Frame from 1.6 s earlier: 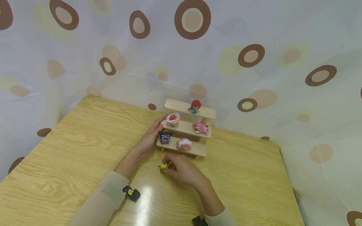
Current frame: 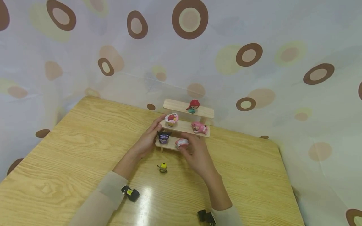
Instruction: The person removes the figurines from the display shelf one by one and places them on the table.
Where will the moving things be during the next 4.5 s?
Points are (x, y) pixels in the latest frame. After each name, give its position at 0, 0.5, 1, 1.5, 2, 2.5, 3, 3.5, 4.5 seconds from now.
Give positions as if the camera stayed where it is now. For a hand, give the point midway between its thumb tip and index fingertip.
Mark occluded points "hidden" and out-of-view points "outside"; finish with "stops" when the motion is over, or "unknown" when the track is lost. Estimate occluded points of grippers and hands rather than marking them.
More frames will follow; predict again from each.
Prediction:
pink and white oval figurine: (182, 144) (183, 145) (182, 147) (181, 152) (182, 154) (182, 160) (179, 166) stops
right hand: (184, 141) (184, 142) (183, 144) (182, 147) (184, 150) (182, 158) (179, 162) (179, 164) (178, 157)

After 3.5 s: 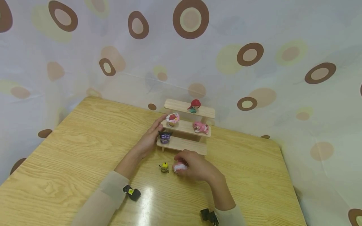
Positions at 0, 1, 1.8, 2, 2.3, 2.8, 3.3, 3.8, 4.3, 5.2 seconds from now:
right hand: (180, 164) (179, 156) (181, 141) (180, 141) (179, 141) (176, 139) (176, 137) stops

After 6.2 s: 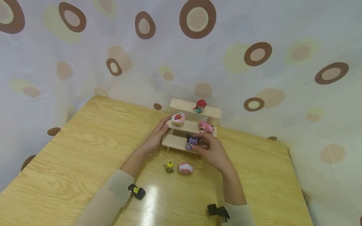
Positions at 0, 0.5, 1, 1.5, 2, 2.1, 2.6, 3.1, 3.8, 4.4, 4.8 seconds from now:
black and purple figurine: (192, 143) (203, 148) (212, 162) (209, 168) (208, 170) stops
right hand: (196, 141) (205, 146) (215, 160) (213, 168) (213, 170) (212, 171) (213, 171) (214, 169) (225, 143) (220, 133) (215, 130)

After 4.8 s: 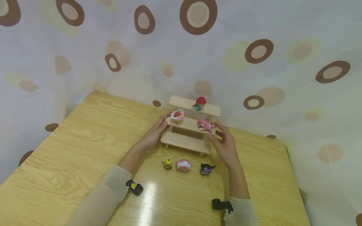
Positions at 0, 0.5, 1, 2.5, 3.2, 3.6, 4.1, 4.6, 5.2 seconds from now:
pink bear figurine: (205, 126) (206, 125) (206, 126) (220, 129) (220, 131) (227, 134) (233, 147) (237, 160) (234, 175)
right hand: (214, 128) (213, 126) (213, 126) (227, 130) (228, 132) (234, 135) (241, 147) (246, 160) (242, 175)

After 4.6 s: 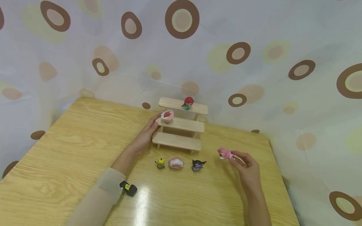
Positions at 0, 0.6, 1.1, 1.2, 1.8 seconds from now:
pink bear figurine: (225, 154) (222, 168) (219, 171) stops
right hand: (233, 154) (230, 168) (227, 170) stops

